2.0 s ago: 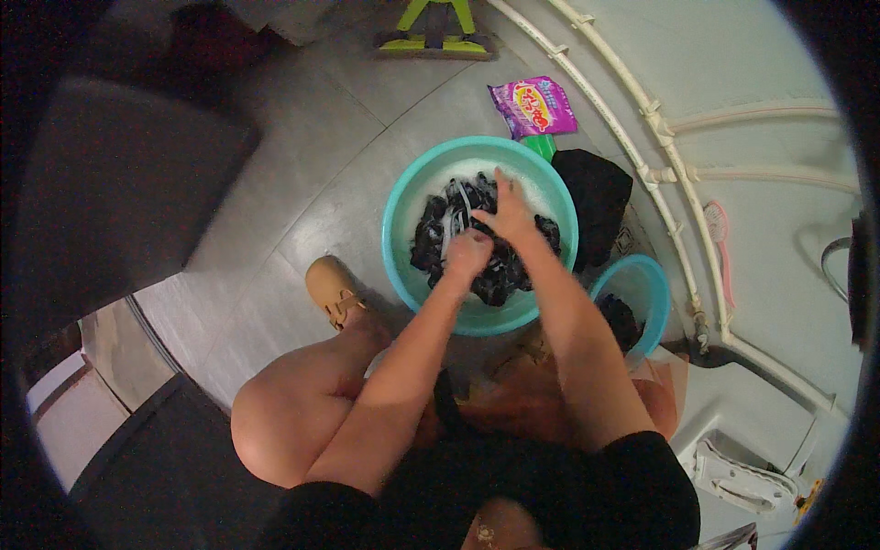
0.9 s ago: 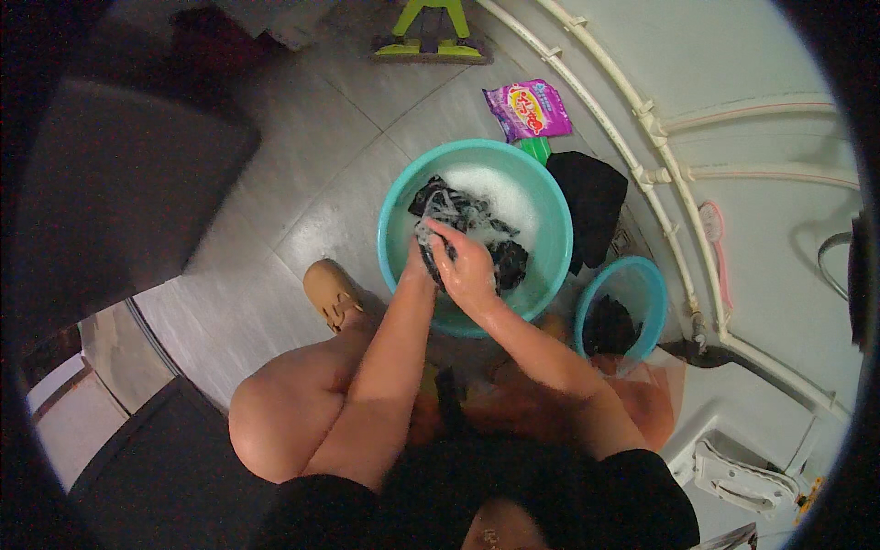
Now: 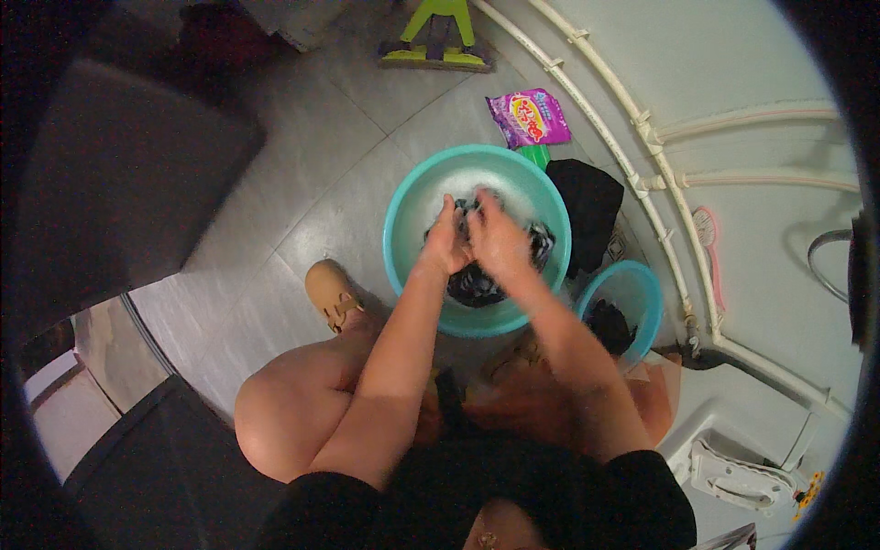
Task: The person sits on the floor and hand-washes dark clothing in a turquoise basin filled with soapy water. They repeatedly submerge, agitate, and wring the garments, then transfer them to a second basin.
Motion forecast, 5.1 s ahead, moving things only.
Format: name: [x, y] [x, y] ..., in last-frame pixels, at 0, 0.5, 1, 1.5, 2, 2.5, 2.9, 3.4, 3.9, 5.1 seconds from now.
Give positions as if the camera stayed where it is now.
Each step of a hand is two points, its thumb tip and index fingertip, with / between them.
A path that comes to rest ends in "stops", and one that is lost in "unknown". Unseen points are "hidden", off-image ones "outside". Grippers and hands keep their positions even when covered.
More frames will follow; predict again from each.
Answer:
black garment with white stripes: [484, 254] [475, 251] [479, 250] [485, 247] [480, 241] [474, 243] [478, 231] [485, 227] [499, 255] [491, 247]
left hand: [453, 199]/[476, 213] [452, 239]/[462, 241] [441, 217]/[424, 216] [435, 221]/[428, 228] [419, 218]/[415, 217] [424, 212]/[425, 219] [446, 213]/[458, 218] [453, 228]/[456, 229] [488, 226]/[492, 241] [526, 261]/[495, 251]
right hand: [472, 218]/[479, 196] [452, 231]/[453, 218] [488, 206]/[500, 186] [486, 178]/[483, 177] [445, 255]/[438, 235] [488, 218]/[477, 194] [421, 264]/[431, 239] [457, 225]/[455, 220] [523, 187]/[525, 176] [502, 200]/[507, 190]

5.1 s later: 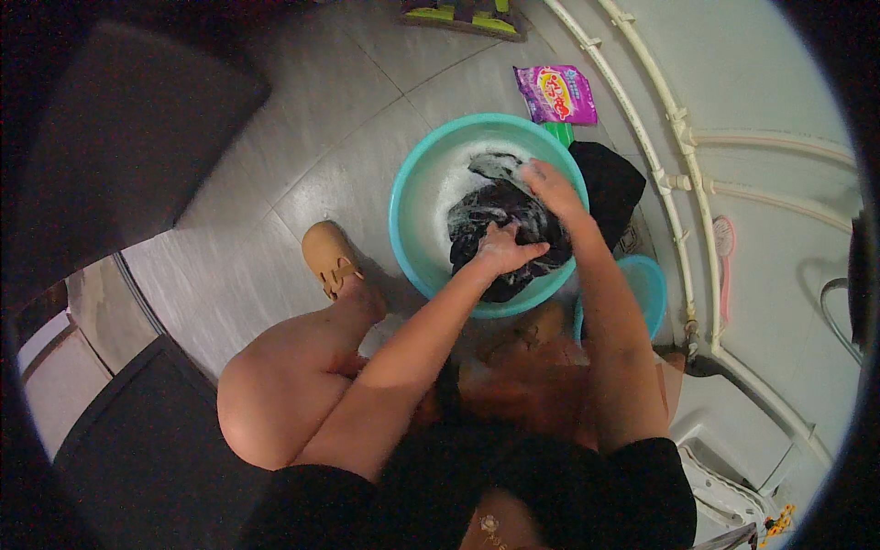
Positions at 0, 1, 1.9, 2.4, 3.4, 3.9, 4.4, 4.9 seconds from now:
black garment with white stripes: [506, 223] [511, 223] [505, 215] [493, 221] [497, 225] [492, 221] [520, 200] [482, 197]
left hand: [543, 243]/[510, 227] [469, 202]/[479, 200] [475, 180]/[467, 186] [490, 189]/[497, 199] [461, 195]/[427, 190] [456, 191]/[435, 188] [498, 179]/[507, 190] [494, 203]/[505, 212]
right hand: [524, 176]/[529, 165] [487, 189]/[490, 171] [554, 174]/[557, 162] [479, 191]/[479, 178] [562, 192]/[567, 179] [535, 233]/[547, 208] [575, 190]/[593, 168] [507, 186]/[506, 183]

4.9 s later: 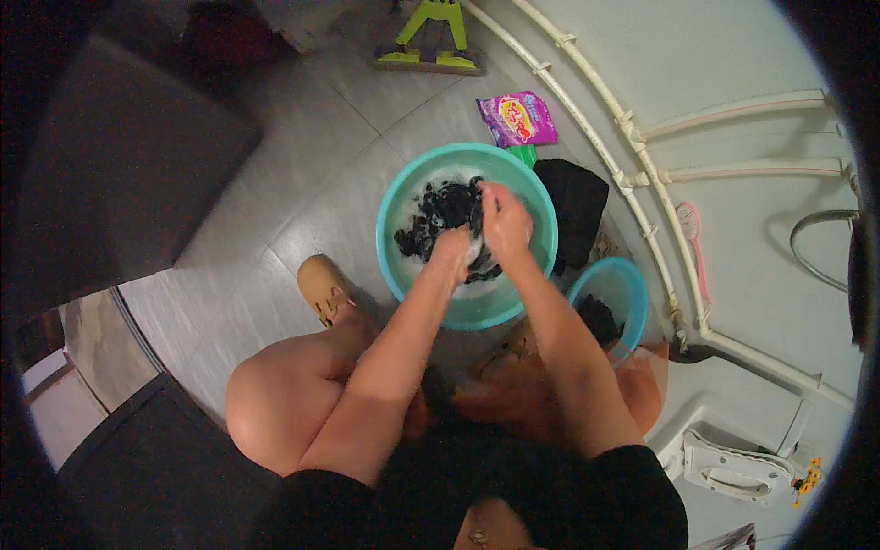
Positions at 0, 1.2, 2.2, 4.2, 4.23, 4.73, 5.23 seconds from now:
black garment with white stripes: [451, 220] [460, 222] [479, 242] [473, 238] [468, 238] [453, 271] [445, 235]
left hand: [463, 225]/[474, 232] [458, 208]/[479, 218] [464, 214]/[460, 228] [482, 247]/[472, 237] [480, 251]/[472, 245] [419, 246]/[416, 262] [492, 247]/[487, 234]
right hand: [471, 205]/[470, 203] [426, 253]/[431, 238] [503, 206]/[504, 187] [492, 230]/[488, 198] [490, 245]/[485, 206] [483, 252]/[467, 232] [479, 209]/[486, 192]

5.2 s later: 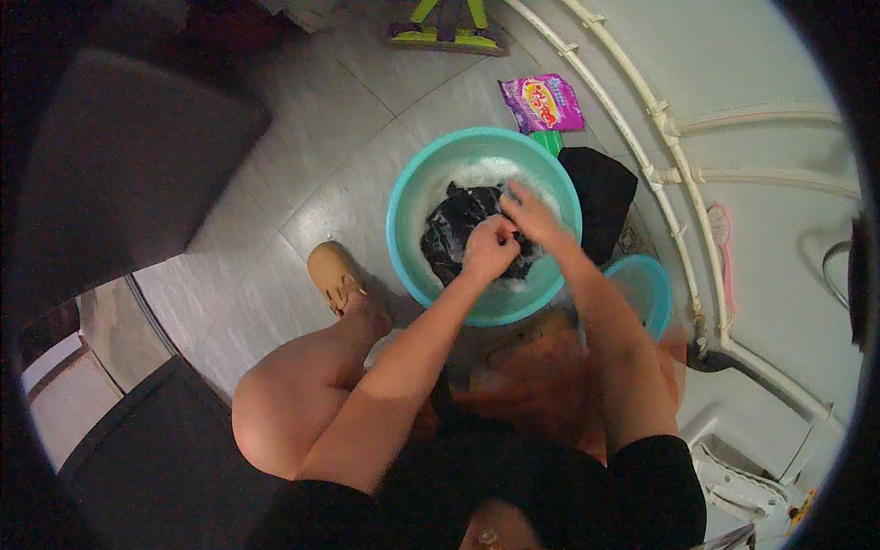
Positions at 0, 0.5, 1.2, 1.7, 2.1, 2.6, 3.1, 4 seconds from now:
black garment with white stripes: [467, 227] [478, 254] [482, 222] [475, 257] [502, 224] [482, 266] [495, 230] [469, 254]
left hand: [515, 243]/[511, 228] [452, 240]/[421, 226] [490, 245]/[479, 217] [451, 225]/[439, 231] [496, 237]/[490, 209] [457, 251]/[426, 233] [472, 220]/[457, 212] [456, 230]/[437, 222]
right hand: [505, 201]/[513, 182] [487, 216]/[486, 210] [495, 237]/[504, 199] [472, 214]/[477, 199] [524, 202]/[535, 186] [492, 222]/[492, 209] [502, 181]/[498, 179] [482, 215]/[477, 193]

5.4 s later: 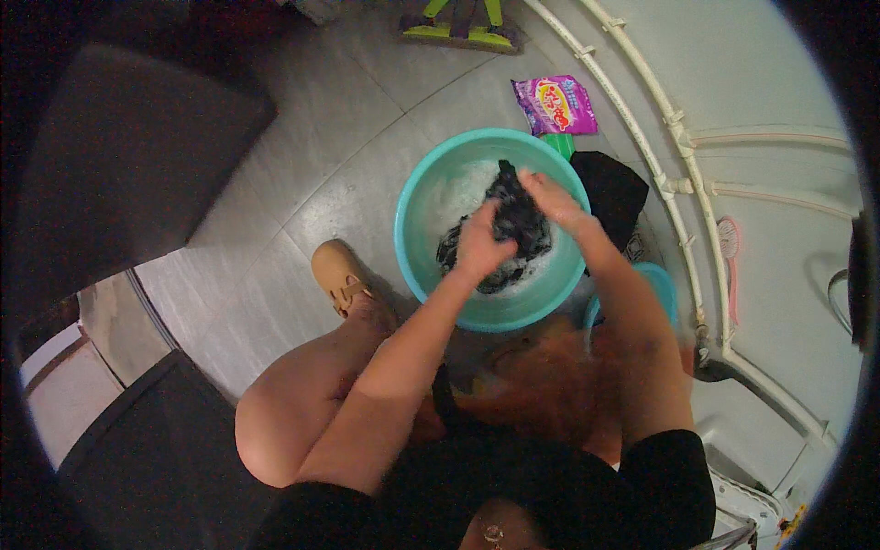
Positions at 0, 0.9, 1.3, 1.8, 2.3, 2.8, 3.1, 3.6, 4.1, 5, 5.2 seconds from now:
black garment with white stripes: [509, 231] [488, 243] [502, 239] [494, 268] [513, 227] [503, 258] [478, 250] [495, 241] [488, 261] [512, 269] [493, 262]
left hand: [514, 243]/[495, 200] [471, 231]/[458, 214] [501, 270]/[480, 217] [459, 258]/[453, 254] [525, 258]/[506, 214] [481, 236]/[474, 230] [460, 218]/[453, 205] [493, 274]/[462, 214] [483, 242]/[471, 239] [480, 259]/[475, 223] [474, 242]/[466, 229]
right hand: [520, 179]/[528, 177] [494, 175]/[496, 175] [506, 245]/[515, 211] [485, 223]/[488, 210] [516, 219]/[521, 187] [506, 240]/[506, 231] [492, 192]/[498, 181] [511, 242]/[504, 206] [495, 217]/[494, 202] [497, 236]/[491, 221] [488, 217]/[487, 206]

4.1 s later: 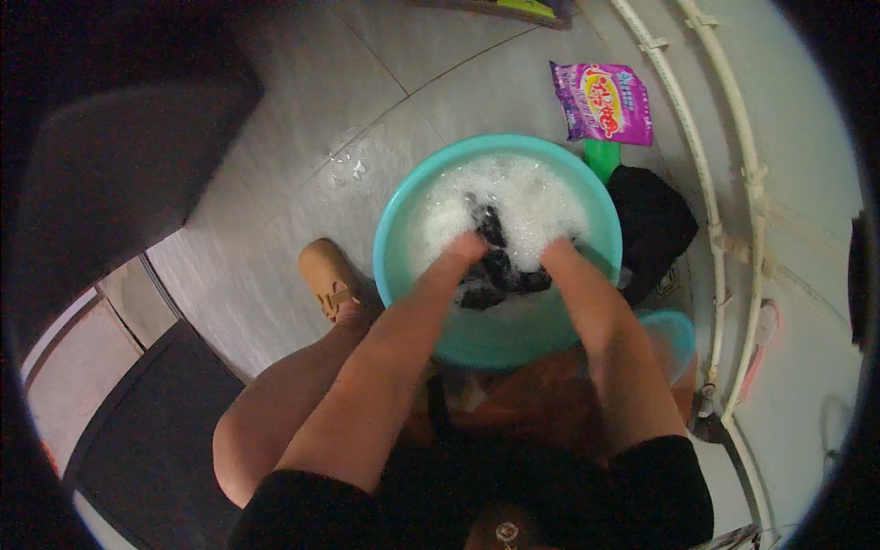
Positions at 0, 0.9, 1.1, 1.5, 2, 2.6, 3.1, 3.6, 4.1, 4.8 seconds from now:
black garment with white stripes: [498, 268] [524, 282] [506, 266] [504, 228] [501, 274] [510, 241] [493, 245] [504, 251] [497, 249] [501, 238]
left hand: [496, 244]/[485, 236] [489, 265]/[488, 225] [486, 241]/[481, 222] [517, 274]/[545, 253] [481, 266]/[489, 224] [510, 282]/[541, 225] [477, 269]/[486, 214] [509, 233]/[503, 203] [478, 288]/[485, 220] [489, 217]/[475, 193]
right hand: [512, 221]/[516, 200] [514, 239]/[510, 219] [507, 214]/[509, 199] [550, 175]/[552, 176] [517, 253]/[520, 237] [555, 175]/[556, 179] [507, 261]/[507, 232] [547, 182]/[547, 181] [513, 256]/[516, 219] [554, 198]/[564, 193]

